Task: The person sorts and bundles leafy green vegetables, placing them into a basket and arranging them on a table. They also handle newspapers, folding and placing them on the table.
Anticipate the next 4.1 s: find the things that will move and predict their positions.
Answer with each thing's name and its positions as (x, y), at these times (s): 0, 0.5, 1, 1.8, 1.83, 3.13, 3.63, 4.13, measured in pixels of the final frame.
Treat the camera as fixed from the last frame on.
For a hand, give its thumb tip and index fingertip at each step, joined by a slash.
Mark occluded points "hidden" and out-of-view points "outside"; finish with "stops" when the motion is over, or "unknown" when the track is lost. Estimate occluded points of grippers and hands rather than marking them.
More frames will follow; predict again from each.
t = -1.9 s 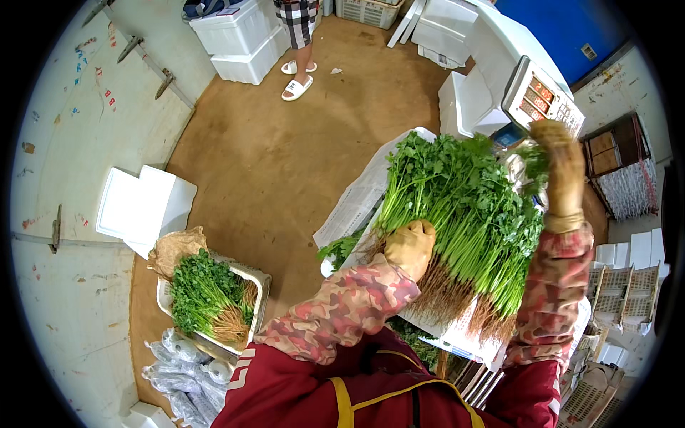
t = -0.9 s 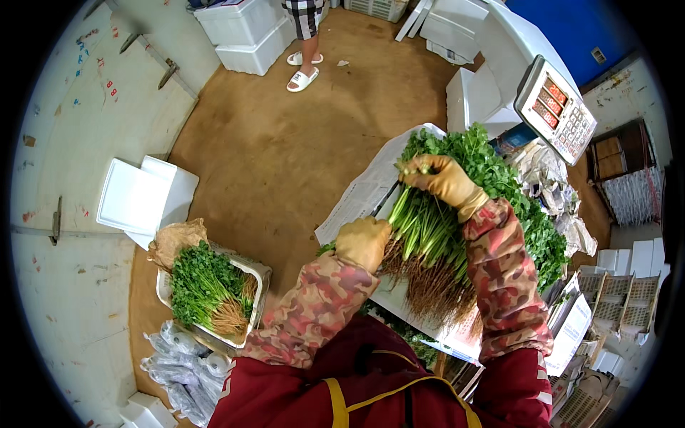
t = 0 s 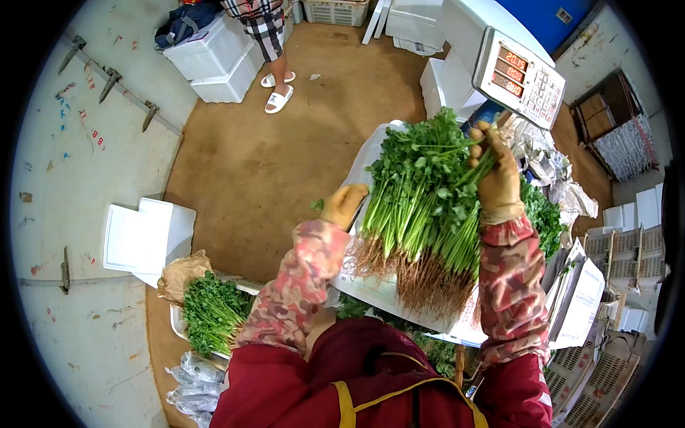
small bunch of cilantro stalks: (471, 178) (503, 159) (587, 211) (521, 375) (521, 381) hidden hidden hidden
small cilantro sprig: (319, 204) (302, 210) stops
left hand: (361, 191)/(363, 185) (406, 223)/(397, 193) (437, 250)/(435, 219) (427, 202)/(435, 172) (423, 200)/(430, 171) (255, 283)/(251, 271) (276, 282)/(273, 270) (264, 281)/(259, 269)
right hand: (495, 132)/(481, 125) (551, 134)/(536, 111) (615, 190)/(624, 168) (535, 352)/(534, 347) (531, 361)/(530, 357) (276, 301)/(275, 293) (285, 234)/(286, 226) (306, 220)/(307, 214)

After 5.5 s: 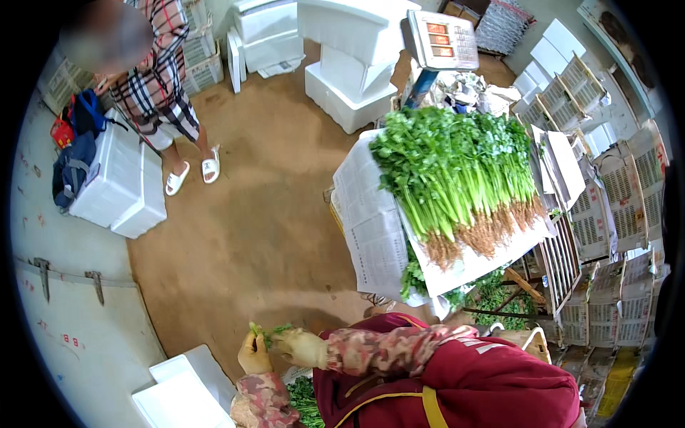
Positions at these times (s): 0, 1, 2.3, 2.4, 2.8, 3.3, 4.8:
left hand: (259, 333)/(259, 327) (460, 179)/(466, 165) (462, 241)/(461, 228) (454, 241)/(451, 226) (453, 248)/(449, 237) (452, 218)/(449, 193) (539, 253)/(533, 242)
right hand: (285, 354)/(277, 344) (477, 223)/(476, 222) (471, 234)/(474, 230) (461, 236)/(465, 232) (456, 228)/(457, 227) (491, 234)/(491, 232) (544, 232)/(542, 217)

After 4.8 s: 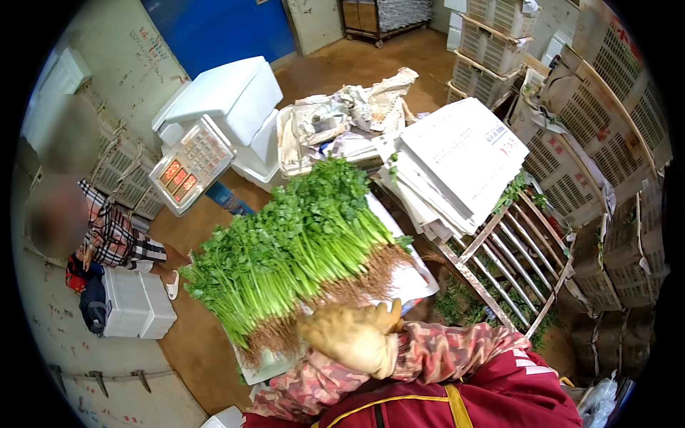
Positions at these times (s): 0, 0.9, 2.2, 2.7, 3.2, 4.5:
newspaper sheet with red title and color photo: (466, 155) (467, 149) (459, 172) (447, 140) (430, 172) (561, 151)
newspaper sheet with black headlines: hidden hidden hidden (503, 199) (489, 213) (471, 93)
left hand: (398, 321)/(396, 303) (443, 318)/(443, 301) (421, 136)/(422, 130) (489, 174)/(477, 132) (474, 169)/(462, 146) (431, 63)/(432, 55)
right hand: (328, 332)/(315, 318) (463, 180)/(470, 168) (509, 160)/(517, 156) (498, 143)/(499, 145) (481, 141)/(482, 143) (642, 162)/(641, 155)

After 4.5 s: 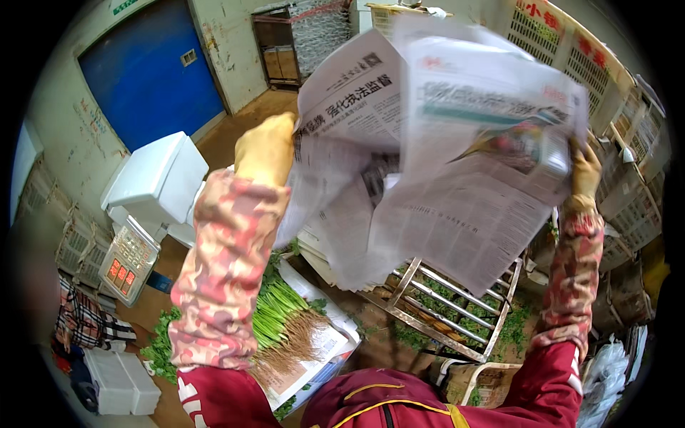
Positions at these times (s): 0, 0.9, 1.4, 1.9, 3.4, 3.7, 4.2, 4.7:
newspaper sheet with red title and color photo: (476, 166) (359, 246) (219, 334) (231, 353) (232, 342) (248, 341) (289, 325) (289, 325)
newspaper sheet with black headlines: (342, 150) (362, 191) stops
left hand: (289, 135)/(292, 126) (244, 300)/(269, 252) (206, 411)/(191, 401) outside (190, 353)/(178, 334) (232, 362)/(230, 338) (281, 358)/(285, 333) (467, 356)/(484, 344)
right hand: (577, 145)/(574, 137) (341, 313)/(319, 305) (245, 391)/(223, 372) (254, 344)/(237, 329) (254, 310)/(244, 282) (285, 344)/(281, 316) (353, 390)/(358, 370) (454, 426)/(459, 420)

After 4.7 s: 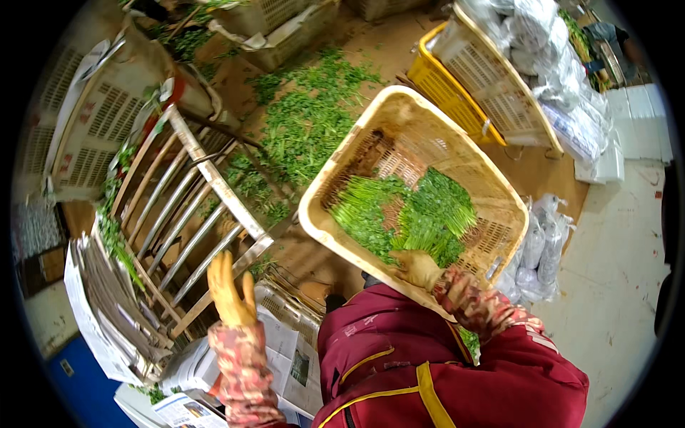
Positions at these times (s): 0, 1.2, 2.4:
large bunch of cilantro with roots: (366, 209) (373, 200) (382, 193)
left hand: (245, 278)/(228, 256) (259, 237)/(243, 219) (259, 232)/(246, 216)
right hand: (389, 272)/(389, 253) (320, 214)/(322, 203) (393, 185)/(388, 180)

